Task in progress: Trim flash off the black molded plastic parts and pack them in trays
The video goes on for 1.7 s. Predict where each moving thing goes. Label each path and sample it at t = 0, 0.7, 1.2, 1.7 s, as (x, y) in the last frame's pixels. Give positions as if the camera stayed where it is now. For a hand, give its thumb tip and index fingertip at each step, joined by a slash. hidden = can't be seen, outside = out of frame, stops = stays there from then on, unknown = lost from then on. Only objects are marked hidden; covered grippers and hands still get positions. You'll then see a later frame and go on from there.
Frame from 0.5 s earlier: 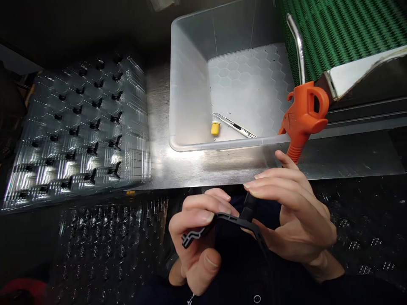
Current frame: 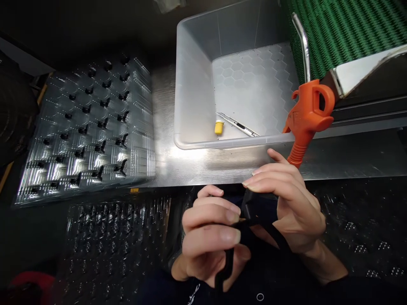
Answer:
black curved plastic part: (247, 220) (237, 215) (227, 212) (214, 202)
right hand: (246, 212)/(245, 192) (239, 204)/(237, 191) (234, 207)/(235, 195) (208, 211)/(206, 194)

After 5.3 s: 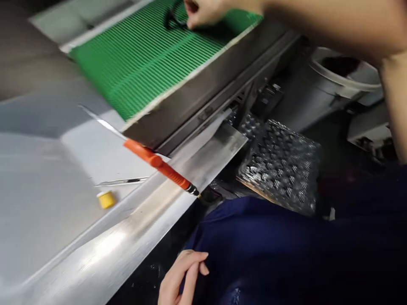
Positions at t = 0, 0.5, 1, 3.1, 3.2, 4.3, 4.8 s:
slim metal utility knife: (122, 181) (122, 181) (122, 181) hidden outside outside outside

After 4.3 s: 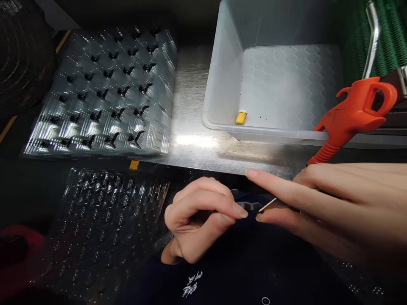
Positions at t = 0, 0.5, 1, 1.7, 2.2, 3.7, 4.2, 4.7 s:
black curved plastic part: (249, 207) (249, 206) (260, 200) (262, 174) (257, 167) (278, 195) (283, 189) (286, 189)
slim metal utility knife: (275, 202) (278, 202) (351, 181) (306, 186) (308, 179) (321, 196) (314, 200) (326, 200)
left hand: (235, 213)/(250, 217) (236, 211)/(249, 217) (276, 241)/(271, 221) (262, 180)/(256, 181) (254, 180)/(241, 145) unknown
right hand: (273, 217)/(247, 176) (268, 212)/(249, 171) (243, 188)/(233, 173) (262, 185)/(264, 157) (247, 176)/(267, 152) (264, 184)/(276, 169) (264, 192)/(272, 166) (293, 198)/(287, 168)

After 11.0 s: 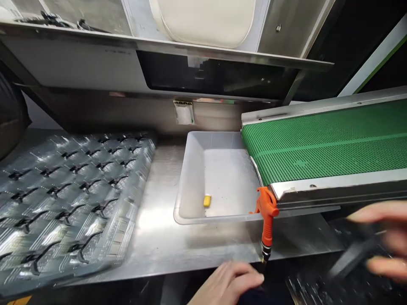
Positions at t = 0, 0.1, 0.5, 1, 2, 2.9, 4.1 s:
black curved plastic part: hidden (275, 279) (199, 283) (200, 291) outside (215, 298) outside
slim metal utility knife: hidden (325, 265) (232, 297) (245, 285) (235, 286) (230, 280) (233, 290)

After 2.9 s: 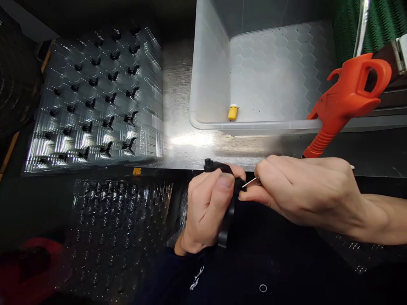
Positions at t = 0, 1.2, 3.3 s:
black curved plastic part: (232, 191) (231, 200) (242, 185)
slim metal utility knife: (253, 180) (256, 189) (292, 179)
left hand: (229, 175)/(255, 186) (230, 181)/(250, 198) (254, 196)/(251, 181)
right hand: (237, 188)/(276, 191) (232, 206)/(276, 196) (238, 196)/(236, 166)

